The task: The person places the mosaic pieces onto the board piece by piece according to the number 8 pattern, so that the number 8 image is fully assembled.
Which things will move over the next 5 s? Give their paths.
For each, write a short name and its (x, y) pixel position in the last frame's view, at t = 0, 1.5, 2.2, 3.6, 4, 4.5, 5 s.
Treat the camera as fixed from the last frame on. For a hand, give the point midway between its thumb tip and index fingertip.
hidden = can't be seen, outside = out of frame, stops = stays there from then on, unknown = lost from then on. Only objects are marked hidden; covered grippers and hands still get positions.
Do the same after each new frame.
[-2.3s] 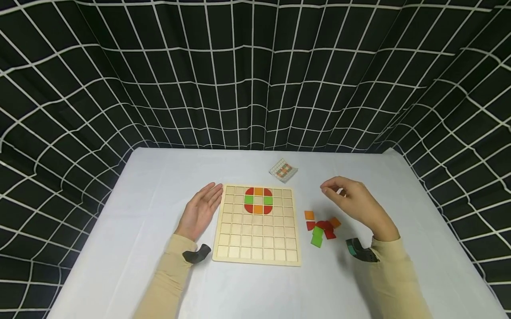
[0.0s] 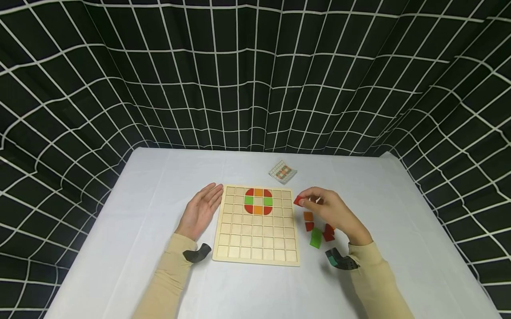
red quarter-circle tile: (299, 201) (272, 210) (268, 218) stops
right hand: (304, 202) (276, 207) (271, 218) (271, 220) (273, 220) (297, 203) (312, 203)

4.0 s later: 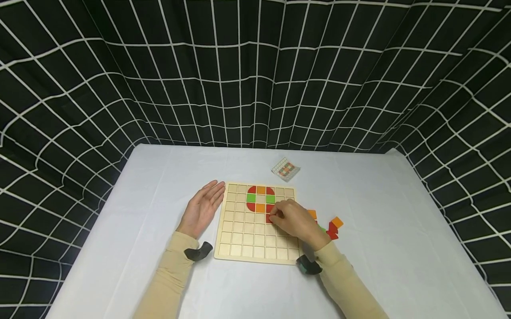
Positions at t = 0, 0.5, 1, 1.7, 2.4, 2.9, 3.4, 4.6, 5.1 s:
orange square tile: (312, 214) (312, 214) (312, 214) (311, 214) (310, 211) (302, 196) (276, 201) (261, 212) (260, 217)
right hand: (276, 218) (301, 202) (315, 202) (315, 213) (315, 213) (309, 196) (284, 202) (270, 210) (268, 215)

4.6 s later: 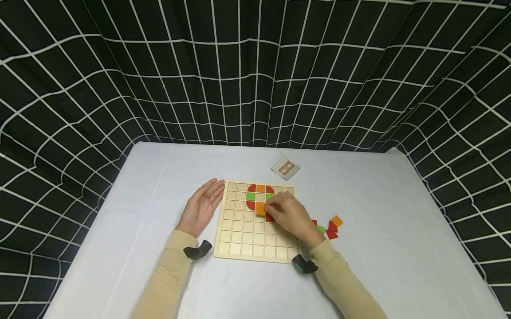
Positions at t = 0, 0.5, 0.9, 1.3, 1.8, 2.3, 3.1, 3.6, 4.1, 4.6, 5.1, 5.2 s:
red quarter-circle tile: (315, 222) (315, 222) (315, 222) (315, 222) (315, 222) (315, 222) (311, 222) (310, 216) (307, 212) (307, 204) (299, 192) (296, 191)
right hand: (270, 209) (268, 213) (268, 214) (268, 215) (273, 209) (294, 205) (313, 221) (313, 217) (312, 215) (307, 208) (300, 196) (297, 195)

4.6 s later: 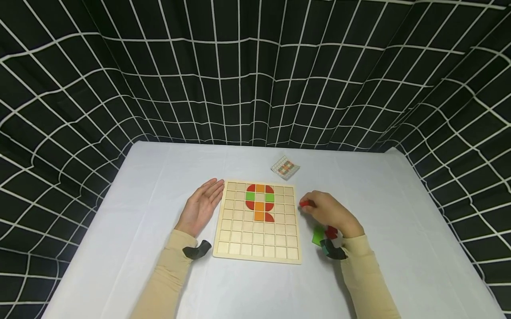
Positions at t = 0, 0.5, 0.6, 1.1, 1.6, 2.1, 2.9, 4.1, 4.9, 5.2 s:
red quarter-circle tile: (307, 204) (298, 192) (296, 191) (274, 190) (260, 198) (257, 200) (248, 216) stops
right hand: (307, 208) (300, 196) (296, 195) (276, 192) (267, 198) (261, 205) (256, 213) (262, 201) (295, 194) (308, 195)

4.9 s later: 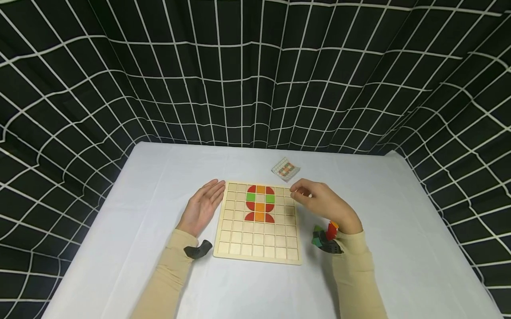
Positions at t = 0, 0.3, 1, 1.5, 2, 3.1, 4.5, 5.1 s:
green square tile: (318, 230) (318, 230) (318, 230) (318, 230) (318, 230) (318, 230) hidden (310, 209)
right hand: (296, 195) (308, 196) (312, 209) (312, 216) (312, 217) (312, 210) (309, 210) (314, 207)

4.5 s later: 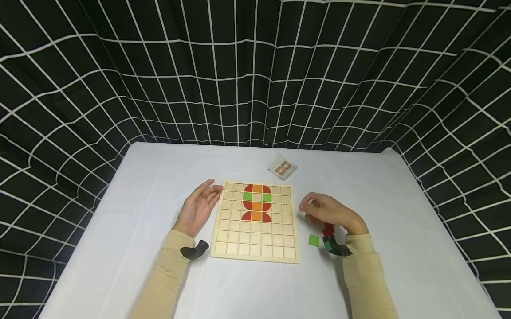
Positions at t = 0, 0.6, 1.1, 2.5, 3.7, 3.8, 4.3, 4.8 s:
green square tile: hidden (306, 208) (307, 208) (290, 205) (268, 225) stops
right hand: (306, 209) (311, 206) (311, 210) (297, 204) (273, 224) stops

